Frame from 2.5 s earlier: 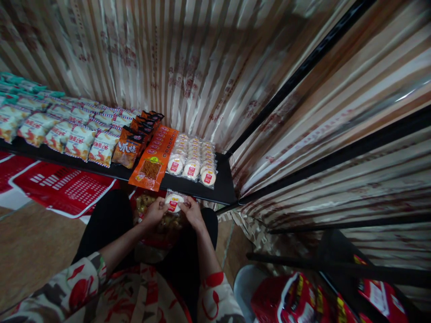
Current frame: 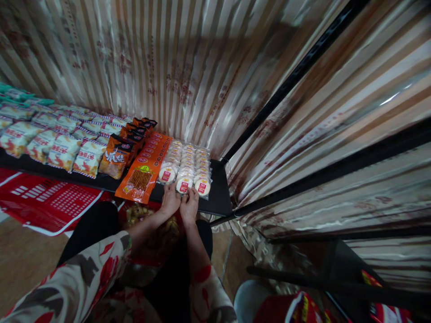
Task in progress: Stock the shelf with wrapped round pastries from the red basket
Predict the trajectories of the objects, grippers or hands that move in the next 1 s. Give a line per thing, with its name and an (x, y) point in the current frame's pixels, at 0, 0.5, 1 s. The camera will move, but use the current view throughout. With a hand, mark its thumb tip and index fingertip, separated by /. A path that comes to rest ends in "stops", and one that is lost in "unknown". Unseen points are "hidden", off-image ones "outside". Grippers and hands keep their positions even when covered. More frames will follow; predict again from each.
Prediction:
left hand: (177, 194)/(178, 184) (176, 196)/(177, 184) (170, 206)/(177, 207)
right hand: (187, 196)/(187, 188) (187, 198)/(186, 189) (183, 207)/(179, 198)

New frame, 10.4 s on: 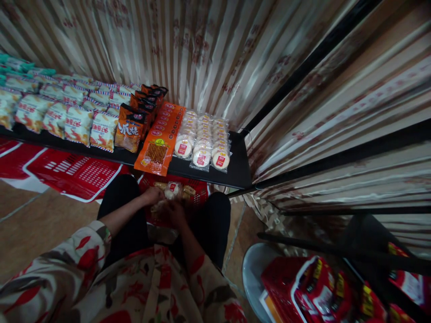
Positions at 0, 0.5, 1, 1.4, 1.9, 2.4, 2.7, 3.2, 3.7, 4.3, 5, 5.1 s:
wrapped round white pastry with red label: (162, 206) (168, 203) (174, 200) (175, 198) (177, 197) (180, 194) (180, 195) (182, 195) (185, 196) (187, 198) (185, 190) (186, 189)
left hand: (161, 197)/(163, 200) (169, 194)/(168, 197) (174, 192)/(170, 194) (174, 193)/(171, 192) (174, 192)/(173, 191) (175, 193)/(175, 190) (174, 192)/(175, 190) (174, 195)/(173, 194) (173, 198)/(177, 201) (178, 205)/(182, 205) (176, 203)/(183, 196) (178, 202)/(184, 196)
right hand: (165, 205)/(164, 203) (175, 201)/(173, 201) (181, 198)/(180, 198) (182, 196)/(181, 195) (184, 197)/(184, 192) (184, 200)/(183, 194) (187, 202)/(186, 196) (189, 205)/(188, 197) (192, 203)/(191, 197) (193, 202)/(194, 194) (192, 191)/(194, 184) (192, 191)/(194, 182)

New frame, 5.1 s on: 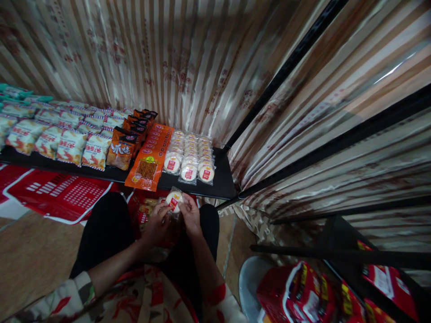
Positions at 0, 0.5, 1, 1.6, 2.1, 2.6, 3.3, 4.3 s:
wrapped round white pastry with red label: (174, 202) (176, 196) (179, 193) (174, 178) (171, 173) (171, 170) stops
left hand: (167, 216)/(173, 209) (169, 211)/(175, 202) (173, 207)/(178, 197) (170, 195)/(174, 183) (169, 188)/(172, 177) (170, 186)/(173, 175) (172, 185)/(174, 176) (169, 190)/(175, 181)
right hand: (180, 203)/(182, 195) (182, 198)/(186, 191) (185, 194)/(186, 188) (180, 179)/(179, 175) (178, 172)/(174, 166) (178, 168)/(178, 164) (178, 168)/(179, 162) (177, 183)/(174, 176)

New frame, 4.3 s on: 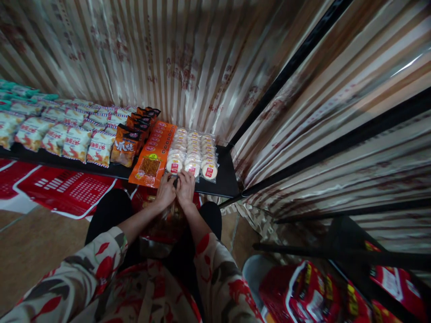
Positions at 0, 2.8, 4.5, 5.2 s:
wrapped round white pastry with red label: hidden (162, 215) (168, 209) (167, 210)
left hand: (172, 187)/(178, 178) (157, 218)/(157, 215) (163, 209)/(162, 204) (167, 208)/(165, 202)

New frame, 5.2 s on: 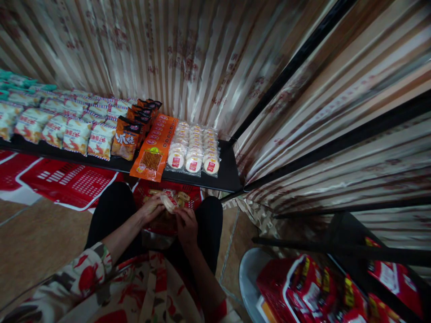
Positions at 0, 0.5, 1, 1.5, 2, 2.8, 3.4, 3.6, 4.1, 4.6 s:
wrapped round white pastry with red label: (168, 204) (171, 203) (173, 205) (175, 212) (184, 202) (203, 189) (214, 175) (213, 174) stops
left hand: (168, 201)/(167, 196) (169, 200)/(167, 195) (167, 193)/(171, 192) (176, 205)/(178, 202) (183, 195)/(183, 193) (199, 186)/(198, 181) (206, 184)/(211, 174) stops
right hand: (179, 214)/(173, 211) (179, 218)/(172, 214) (182, 216)/(176, 215) (190, 208)/(183, 209) (202, 199)/(199, 192) (210, 191)/(212, 186) (220, 177)/(221, 172) (220, 175)/(221, 170) stops

